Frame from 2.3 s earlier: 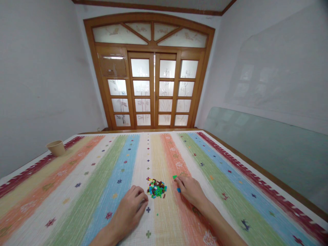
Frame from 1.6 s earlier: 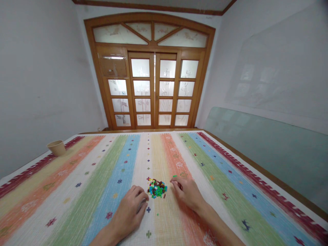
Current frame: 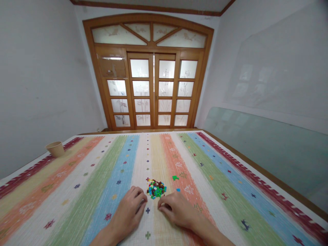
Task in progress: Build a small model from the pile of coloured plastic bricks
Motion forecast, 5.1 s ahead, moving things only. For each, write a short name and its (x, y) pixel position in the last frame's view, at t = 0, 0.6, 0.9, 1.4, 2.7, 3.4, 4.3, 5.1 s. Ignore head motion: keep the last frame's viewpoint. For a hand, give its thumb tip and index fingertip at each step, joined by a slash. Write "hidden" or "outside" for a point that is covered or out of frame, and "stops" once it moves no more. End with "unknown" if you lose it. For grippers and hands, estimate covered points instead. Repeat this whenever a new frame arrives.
tiny dark green brick: (158, 208) (161, 202) (163, 195) (170, 185) (176, 181) (176, 181) hidden hidden
right hand: (163, 209)/(158, 211) (164, 203)/(160, 204) (167, 197)/(163, 198) (172, 187)/(169, 189) (178, 182)/(175, 183) (179, 182)/(176, 182) (179, 180)/(178, 185) (168, 192)/(165, 192)

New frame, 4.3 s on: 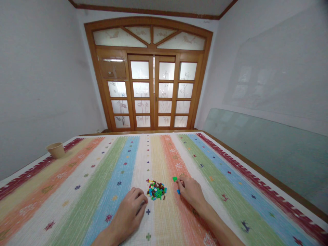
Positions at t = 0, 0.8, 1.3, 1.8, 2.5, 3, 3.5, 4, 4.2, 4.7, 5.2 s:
flat green rectangular brick: hidden hidden hidden hidden hidden (160, 199) (160, 202) (160, 203) (160, 204) (159, 206) (159, 206)
right hand: (180, 181)/(179, 186) (169, 192)/(165, 193) (165, 199)/(159, 190) (164, 198)/(160, 195) (164, 198)/(160, 196) (164, 201)/(159, 197) (164, 207)/(158, 202) (163, 208)/(158, 206) (162, 208)/(158, 207) (162, 209)/(157, 209) (162, 210)/(157, 210)

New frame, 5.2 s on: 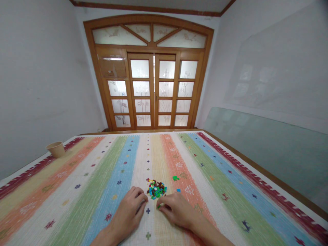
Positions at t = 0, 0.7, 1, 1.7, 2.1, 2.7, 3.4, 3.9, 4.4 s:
right hand: (161, 209)/(156, 210) (161, 209)/(156, 208) (161, 209)/(157, 208) (161, 204)/(158, 204) (162, 202)/(161, 198) (161, 202)/(159, 197) (161, 201)/(159, 198) (161, 202)/(160, 202) (160, 203)/(159, 203)

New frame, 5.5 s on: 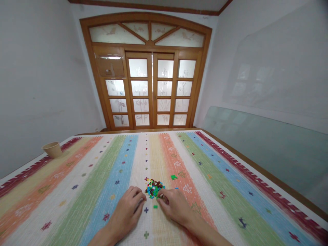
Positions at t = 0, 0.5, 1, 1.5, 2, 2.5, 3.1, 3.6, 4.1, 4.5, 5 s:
small green brick: (157, 197) (161, 191) (167, 183) (174, 178) (177, 176) stops
right hand: (160, 200)/(157, 200) (163, 194)/(160, 192) (171, 185)/(167, 185) (177, 179)/(174, 178) (181, 176)/(178, 176) (180, 176)/(178, 176) (181, 176)/(179, 178) (182, 177)/(180, 178) (182, 179)/(179, 178) (181, 178)/(178, 177) (181, 177)/(177, 176)

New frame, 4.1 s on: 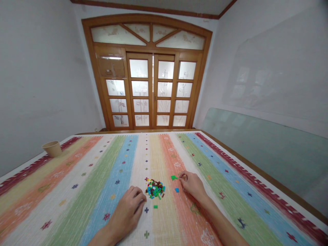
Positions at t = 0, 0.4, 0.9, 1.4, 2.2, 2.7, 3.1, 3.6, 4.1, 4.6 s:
right hand: (182, 179)/(179, 178) (181, 179)/(178, 178) (180, 177)/(177, 177) (175, 181)/(173, 180) (174, 181)/(174, 181) (175, 182)/(172, 183) (174, 181)/(172, 183) (177, 180)/(174, 180) (175, 181)/(173, 182) (175, 182)/(172, 182)

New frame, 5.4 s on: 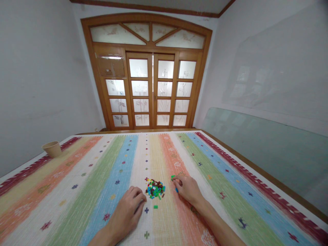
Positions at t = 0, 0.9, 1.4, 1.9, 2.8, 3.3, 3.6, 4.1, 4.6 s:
flat green rectangular brick: (155, 206) (155, 206) (155, 206) (155, 206) (155, 207) (155, 207) (155, 207) (158, 202) (165, 189)
right hand: (176, 181)/(172, 180) (168, 190)/(164, 191) (164, 196)/(160, 196) (159, 209)/(157, 205) (158, 210)/(156, 207) (159, 210)/(156, 208) (159, 210)/(156, 209) (161, 204)/(158, 202) (168, 191)/(165, 191)

